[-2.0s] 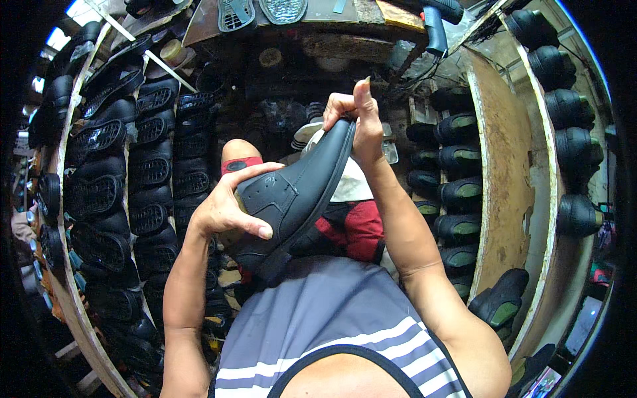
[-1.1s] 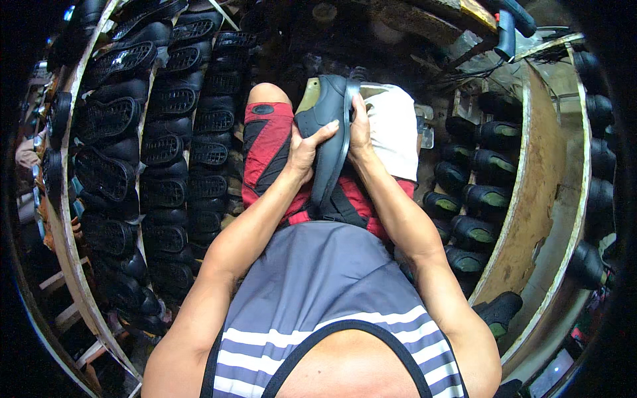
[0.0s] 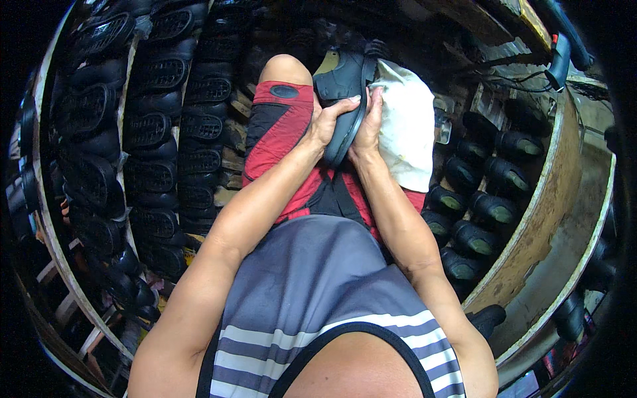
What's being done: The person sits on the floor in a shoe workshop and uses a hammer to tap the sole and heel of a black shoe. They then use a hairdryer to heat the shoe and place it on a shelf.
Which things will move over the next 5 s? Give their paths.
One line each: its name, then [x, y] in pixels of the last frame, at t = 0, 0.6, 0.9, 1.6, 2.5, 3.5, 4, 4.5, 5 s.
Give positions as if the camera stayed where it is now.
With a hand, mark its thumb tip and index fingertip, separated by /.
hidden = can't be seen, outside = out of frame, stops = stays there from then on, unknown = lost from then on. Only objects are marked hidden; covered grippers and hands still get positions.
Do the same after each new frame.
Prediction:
black shoe with treaded sole: [344, 101] [338, 99] [338, 99] [342, 97] [306, 150] [292, 163] [294, 153] [265, 138] [345, 143]
wooden-handled hammer: hidden hidden hidden hidden [432, 141] [396, 397] [408, 334] [470, 254] [489, 247]
left hand: [357, 99]/[334, 79] [352, 97]/[349, 89] [350, 100]/[350, 95] [352, 97]/[348, 98] [346, 191]/[306, 123] [349, 205]/[302, 173] [344, 197]/[299, 162] [334, 193]/[289, 136] [350, 185]/[353, 135]
right hand: [383, 89]/[352, 80] [373, 87]/[360, 83] [367, 90]/[358, 86] [368, 93]/[355, 94] [408, 156]/[442, 148] [396, 251]/[414, 206] [398, 226]/[410, 196] [461, 193]/[461, 170] [466, 199]/[483, 162]

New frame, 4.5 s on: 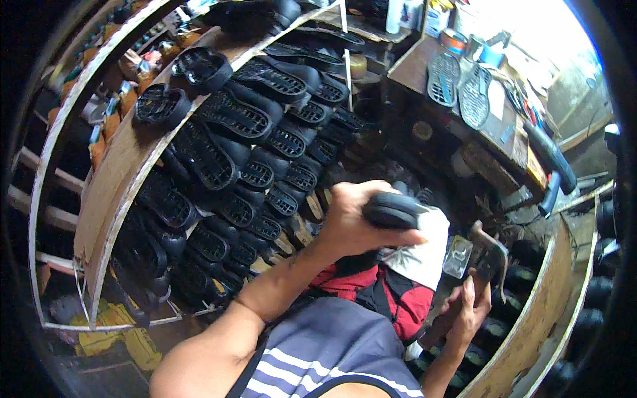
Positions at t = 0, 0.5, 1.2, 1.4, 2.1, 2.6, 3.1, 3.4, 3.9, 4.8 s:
black shoe with treaded sole: [392, 209] [403, 243] [413, 221] [412, 222] [407, 219] [408, 217] [415, 210] [411, 209] [413, 210] [411, 221]
wooden-handled hammer: [476, 284] [483, 289] [476, 263] [527, 281] [469, 281] [416, 231] [413, 252] [451, 257] [455, 272] [458, 290]
left hand: [416, 242]/[400, 214] [396, 273]/[410, 239] [384, 229]/[391, 189] [382, 233]/[390, 185] [380, 235]/[386, 192] [381, 234]/[388, 191] [385, 220]/[392, 184] [386, 222]/[392, 187] [382, 222]/[392, 184] [369, 231]/[385, 186]
right hand: [468, 282]/[470, 271] [471, 289]/[485, 270] [479, 283]/[469, 250] [530, 314]/[527, 247] [436, 304]/[426, 279] [408, 244]/[402, 259] [407, 269]/[406, 289] [424, 281]/[424, 285] [446, 286]/[434, 306] [460, 298]/[440, 314]

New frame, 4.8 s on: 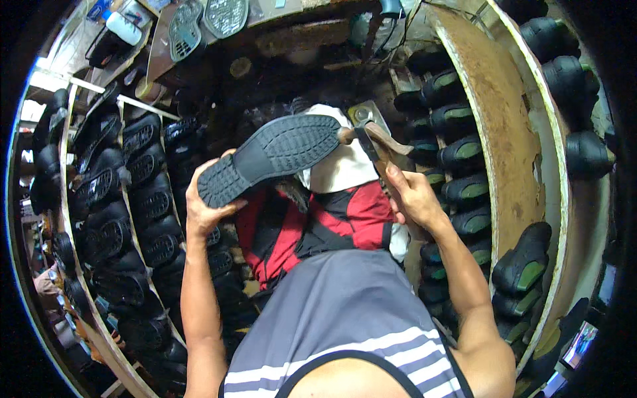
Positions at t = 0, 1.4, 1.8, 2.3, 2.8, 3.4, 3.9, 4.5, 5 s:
black shoe with treaded sole: [271, 157] [276, 166] [278, 170] [278, 175] [274, 176] [269, 177] [268, 173] [278, 168] [277, 167]
wooden-handled hammer: [380, 161] [405, 144] [420, 138] [368, 131] [400, 101] [298, 165] [375, 170] [412, 147] hidden
left hand: [247, 206]/[221, 160] [254, 215]/[224, 172] [259, 217]/[224, 178] [260, 216]/[228, 182] [263, 212]/[233, 181] [264, 212]/[233, 182] [259, 213]/[224, 177] [327, 180]/[307, 117] [301, 179]/[282, 141]
right hand: [389, 167]/[390, 195] [403, 156]/[401, 179] [437, 147]/[404, 169] [381, 141]/[380, 171] [414, 164]/[388, 160] [311, 181]/[333, 191] [386, 187]/[380, 208] [432, 152]/[402, 172] unknown

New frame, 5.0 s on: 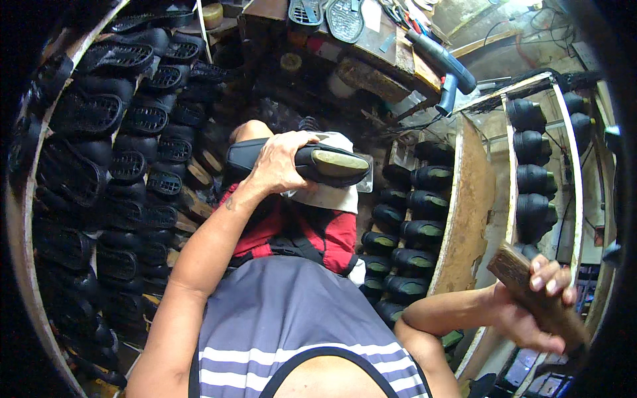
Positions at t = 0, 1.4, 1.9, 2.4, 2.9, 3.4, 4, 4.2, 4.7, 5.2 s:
black shoe with treaded sole: [299, 162] [332, 190] [327, 192] [319, 196] [305, 214] [298, 217] [290, 214] [270, 194] [260, 194] [280, 171]
wooden-handled hammer: [542, 303] [392, 251] [398, 241] [401, 236] [373, 272] [356, 295] [352, 270] [352, 275] [292, 207] [265, 228]
left hand: [311, 184]/[318, 145] [359, 218]/[389, 162] [357, 226]/[378, 175] [346, 228]/[358, 193] [275, 183]/[291, 196] [308, 208]/[318, 228] [306, 208]/[307, 217] [289, 201]/[282, 188] [263, 209]/[283, 188] [272, 201]/[287, 180]
right hand: [550, 366]/[571, 294] [378, 276]/[386, 229] [391, 258]/[376, 241] [374, 246]/[382, 240] [349, 295]/[356, 268] [322, 308]/[344, 288] [328, 288]/[348, 265] [330, 275]/[331, 247] [289, 242]/[286, 201] [278, 252]/[265, 210]

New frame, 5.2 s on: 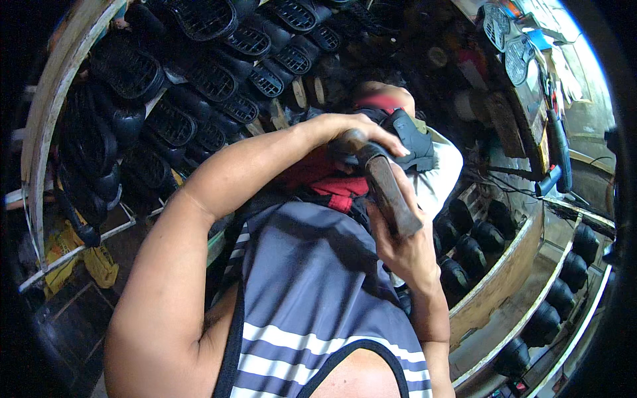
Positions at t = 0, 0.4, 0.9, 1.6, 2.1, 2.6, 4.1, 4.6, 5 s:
black shoe with treaded sole: [398, 142] [393, 144] [397, 150] [395, 149] [393, 146] [388, 149] [420, 167] [434, 192] [488, 257]
wooden-handled hammer: [383, 184] [403, 187] [399, 192] [396, 199] [399, 198] [418, 200] [428, 206] stops
left hand: [378, 163]/[396, 154] [388, 157]/[391, 156] [380, 162]/[390, 159] [389, 166]/[396, 162] [390, 166]/[391, 158] [383, 156]/[387, 154] [377, 185]/[374, 160] [378, 214]/[395, 172] [357, 195]/[381, 148]
right hand: [377, 213]/[397, 169] [378, 218]/[402, 174] [380, 217]/[407, 175] [371, 224]/[392, 177] [374, 225]/[396, 178] [386, 225]/[404, 189] [420, 200]/[430, 206] [458, 211]/[455, 179] [459, 235]/[470, 193]

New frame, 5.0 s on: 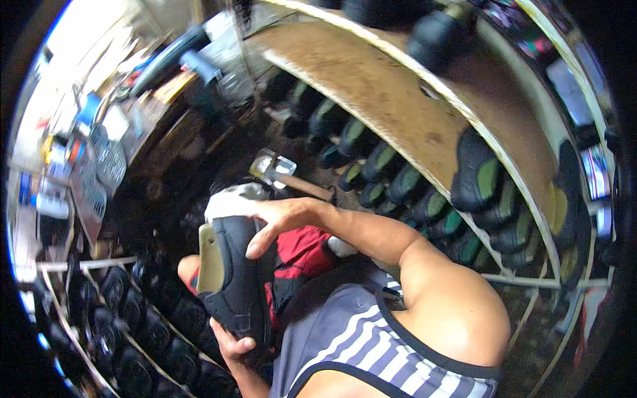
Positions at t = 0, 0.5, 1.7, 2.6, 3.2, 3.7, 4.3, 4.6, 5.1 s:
black shoe with treaded sole: [235, 279] [278, 243] [509, 88] [509, 88] [509, 88] [509, 88] [509, 88] hidden hidden
soleless black shoe with yellow underside: [561, 199] [561, 199] [561, 199] [561, 199] [555, 173] [548, 173] [205, 265] [215, 258] [204, 265]
left hand: [248, 339]/[221, 297] [217, 263]/[206, 217] [220, 257]/[223, 243] [204, 268]/[205, 251] [201, 272]/[202, 251] [202, 271]/[202, 251] [182, 252]/[183, 241] [216, 244]/[188, 232] [148, 186]/[126, 178]
right hand: [250, 263]/[221, 227] [347, 268]/[314, 184] [301, 139]/[301, 116] [548, 123]/[558, 137] [555, 145]/[560, 145] [539, 167]/[554, 133] [211, 268]/[179, 219] [134, 191]/[116, 172] [114, 136]/[107, 128]

